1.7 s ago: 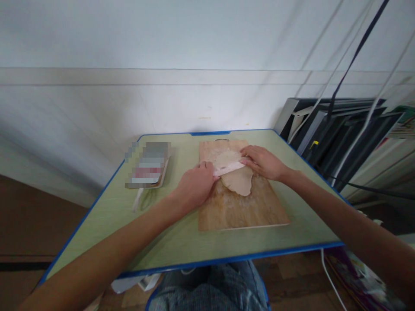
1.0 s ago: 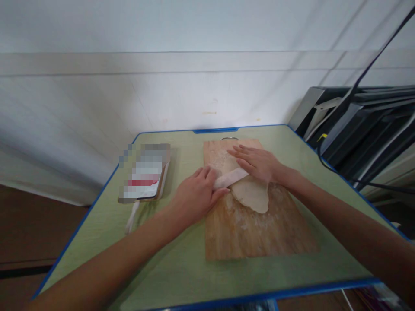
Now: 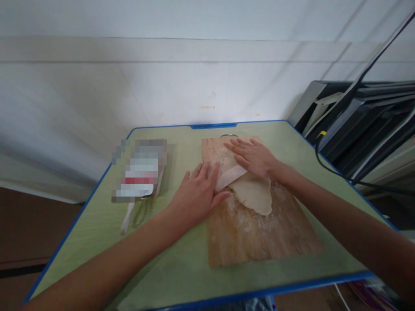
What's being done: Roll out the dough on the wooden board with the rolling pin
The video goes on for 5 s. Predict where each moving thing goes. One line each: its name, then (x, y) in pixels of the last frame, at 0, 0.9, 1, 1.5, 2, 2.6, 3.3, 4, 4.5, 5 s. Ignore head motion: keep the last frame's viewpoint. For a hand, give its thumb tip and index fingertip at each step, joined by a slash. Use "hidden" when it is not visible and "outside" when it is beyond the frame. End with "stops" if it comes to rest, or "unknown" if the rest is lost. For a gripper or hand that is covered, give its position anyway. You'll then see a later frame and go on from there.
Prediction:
wooden rolling pin: (230, 176) (235, 177) (230, 173) (231, 172) (230, 169) (221, 164) (223, 164) (222, 161) (223, 159) (223, 156)
left hand: (229, 192)/(218, 165) (234, 203)/(225, 167) (228, 193)/(221, 163) (234, 191)/(223, 161) (238, 193)/(223, 157) (226, 165)/(212, 156) (229, 169)/(212, 154) (227, 159)/(212, 152) (226, 156)/(213, 148) (226, 153)/(212, 148)
right hand: (233, 156)/(224, 144) (230, 156)/(224, 143) (226, 153)/(221, 140) (226, 154)/(223, 140) (222, 152)/(218, 138) (215, 143)/(215, 132) (218, 146)/(217, 134) (218, 147)/(218, 135) (217, 145)/(216, 135) (216, 143)/(216, 133)

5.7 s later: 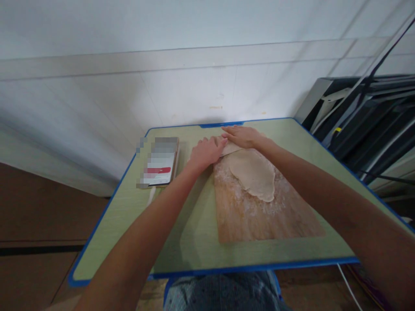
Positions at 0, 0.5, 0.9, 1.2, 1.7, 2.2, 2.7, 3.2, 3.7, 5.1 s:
wooden rolling pin: (228, 149) (227, 148) (225, 147) (229, 153) (227, 153) (224, 143) (226, 143) (257, 144) (257, 166) (255, 160)
right hand: (221, 136)/(221, 130) (224, 136)/(222, 129) (222, 133)/(222, 127) (228, 143)/(224, 136) (228, 142)/(224, 136) (222, 124)/(225, 128) (229, 136)/(233, 141) (264, 143)/(271, 150) (270, 169)/(266, 159) (267, 156)/(262, 150)

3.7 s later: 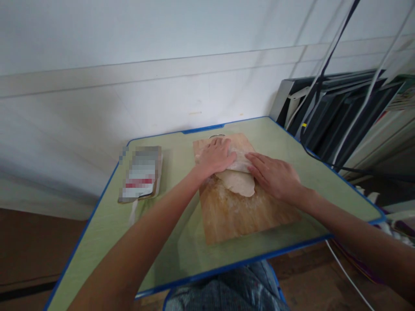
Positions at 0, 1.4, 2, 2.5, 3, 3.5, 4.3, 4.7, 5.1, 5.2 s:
wooden rolling pin: (239, 166) (237, 160) (236, 158) (237, 159) (236, 160) (236, 161) (234, 153) (233, 152) (232, 155) (232, 150)
left hand: (231, 152)/(229, 144) (232, 139)/(228, 142) (228, 136)/(225, 141) (227, 138)/(224, 142) (227, 141)/(226, 143) (227, 145)/(225, 145) (226, 133)/(223, 142) (226, 130)/(222, 139) (225, 136)/(222, 141) (224, 132)/(220, 139)
right hand: (250, 167)/(246, 158) (246, 155)/(243, 149) (243, 149)/(242, 142) (242, 149)/(242, 143) (243, 154)/(242, 144) (240, 159)/(240, 146) (240, 145)/(242, 137) (239, 141)/(240, 136) (237, 151)/(238, 140) (237, 141)/(239, 136)

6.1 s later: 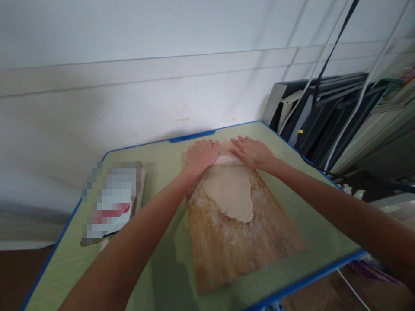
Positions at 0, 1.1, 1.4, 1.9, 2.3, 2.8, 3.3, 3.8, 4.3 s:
wooden rolling pin: (226, 160) (224, 156) (223, 155) (224, 155) (224, 156) (225, 156) (223, 149) (224, 150) (226, 155)
left hand: (216, 142)/(212, 148) (216, 141)/(211, 147) (217, 140)/(211, 147) (217, 141)/(211, 147) (217, 143)/(211, 148) (217, 142)/(211, 149) (212, 134)/(208, 138) (212, 140)/(208, 144) (214, 146)/(209, 153)
right hand: (229, 151)/(230, 144) (230, 144)/(230, 146) (229, 143)/(230, 145) (229, 145)/(229, 144) (229, 145)/(230, 146) (229, 144)/(230, 144) (230, 129)/(233, 133) (233, 133)/(236, 136) (236, 144)/(236, 145)

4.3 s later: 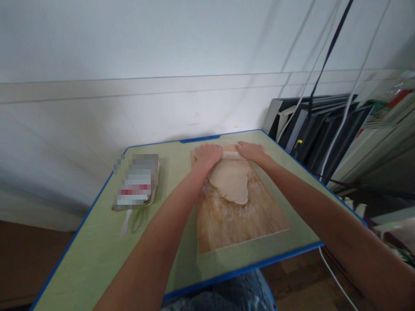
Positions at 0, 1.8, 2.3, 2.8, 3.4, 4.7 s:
wooden rolling pin: (228, 155) (221, 155) (221, 154) (224, 164) (233, 174) (235, 186)
right hand: (237, 146)/(237, 148) (227, 140)/(228, 139) (228, 140)/(228, 143) (239, 156)/(237, 151) (252, 162)/(255, 171) (234, 208)/(234, 181)

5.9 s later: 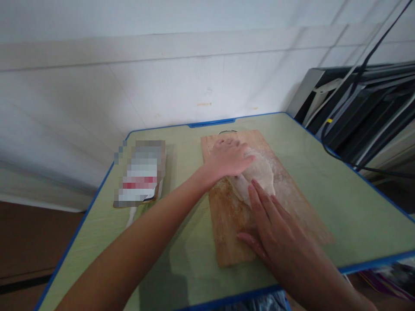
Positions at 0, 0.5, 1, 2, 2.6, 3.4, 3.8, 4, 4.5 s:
wooden rolling pin: (241, 185) (236, 188) (230, 198) (302, 181) (304, 179) (308, 190) (272, 166) (254, 182) (251, 175)
flat sheet of dough: (252, 176) (252, 176) (252, 176) (250, 162) (216, 107) (243, 177) (249, 183) stops
left hand: (254, 155)/(246, 150) (244, 158)/(240, 151) (228, 158)/(222, 139) (252, 173)/(250, 174) (217, 96)/(212, 105) (274, 217)/(256, 176) (239, 211)/(221, 176) (233, 170)/(225, 150) (232, 163)/(233, 169)
right hand: (238, 235)/(249, 186) (233, 234)/(236, 195) (259, 233)/(228, 209) (326, 199)/(317, 173) (326, 197)/(317, 172) (318, 202)/(302, 178) (299, 199)/(284, 171) (291, 198)/(270, 182) (273, 176)/(262, 158)

